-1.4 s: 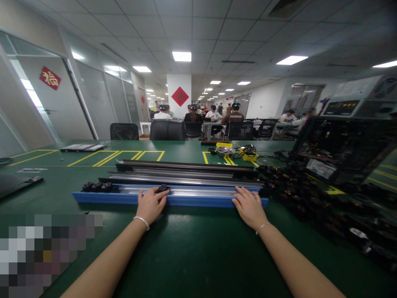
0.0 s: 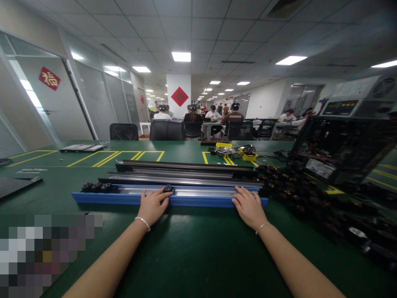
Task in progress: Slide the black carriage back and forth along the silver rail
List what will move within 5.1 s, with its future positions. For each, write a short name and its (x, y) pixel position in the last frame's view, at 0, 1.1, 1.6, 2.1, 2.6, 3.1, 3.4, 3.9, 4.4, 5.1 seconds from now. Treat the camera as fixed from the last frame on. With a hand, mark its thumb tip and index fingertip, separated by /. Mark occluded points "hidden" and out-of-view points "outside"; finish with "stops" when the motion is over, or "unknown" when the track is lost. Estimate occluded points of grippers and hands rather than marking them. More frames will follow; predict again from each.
small black carriage: (168, 189) (172, 189) (174, 189) (175, 189) (178, 190) (180, 190) (181, 190) stops
left hand: (167, 198)/(171, 194) (171, 201)/(176, 194) (172, 202)/(177, 192) (171, 201)/(176, 192) (172, 204)/(176, 193) (172, 205)/(176, 194) (173, 206)/(177, 193) (171, 209)/(179, 196) (173, 210)/(179, 196) (174, 206)/(179, 193)
right hand: (234, 199)/(232, 198) (234, 200)/(232, 198) (233, 199)/(232, 198) (234, 200)/(232, 198) (234, 200)/(232, 198) (233, 200)/(232, 198) (233, 200)/(231, 195) (211, 201)/(207, 191) (189, 203)/(185, 196) (190, 203)/(185, 195)

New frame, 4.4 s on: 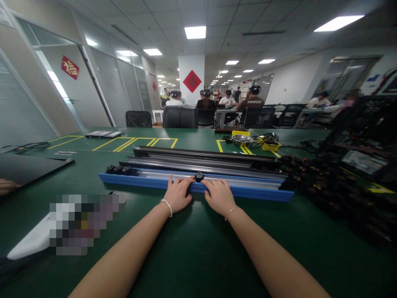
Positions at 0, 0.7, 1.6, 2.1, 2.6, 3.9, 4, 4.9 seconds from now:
small black carriage: (199, 176) (199, 176) (205, 177) (208, 177) (210, 177) (217, 178) (218, 178) (225, 179)
right hand: (205, 191)/(201, 183) (207, 191)/(201, 183) (211, 190)/(206, 183) (214, 190)/(209, 184) (216, 190)/(211, 184) (219, 184)/(221, 183) (218, 181)/(221, 176) (223, 180)/(225, 177)

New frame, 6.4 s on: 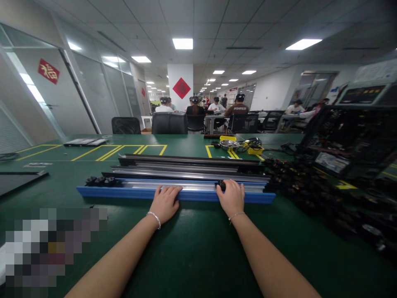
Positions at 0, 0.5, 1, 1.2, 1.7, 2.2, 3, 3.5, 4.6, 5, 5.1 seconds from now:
small black carriage: (221, 185) (227, 185) (231, 185) (231, 185) (235, 185) (239, 186) (244, 186) (246, 185) (251, 185) stops
right hand: (219, 186)/(221, 184) (224, 186)/(226, 185) (227, 186)/(229, 185) (228, 186)/(230, 186) (232, 186)/(233, 186) (236, 186)/(237, 185) (241, 186)/(243, 185) (243, 186)/(245, 185) (248, 186)/(250, 185) stops

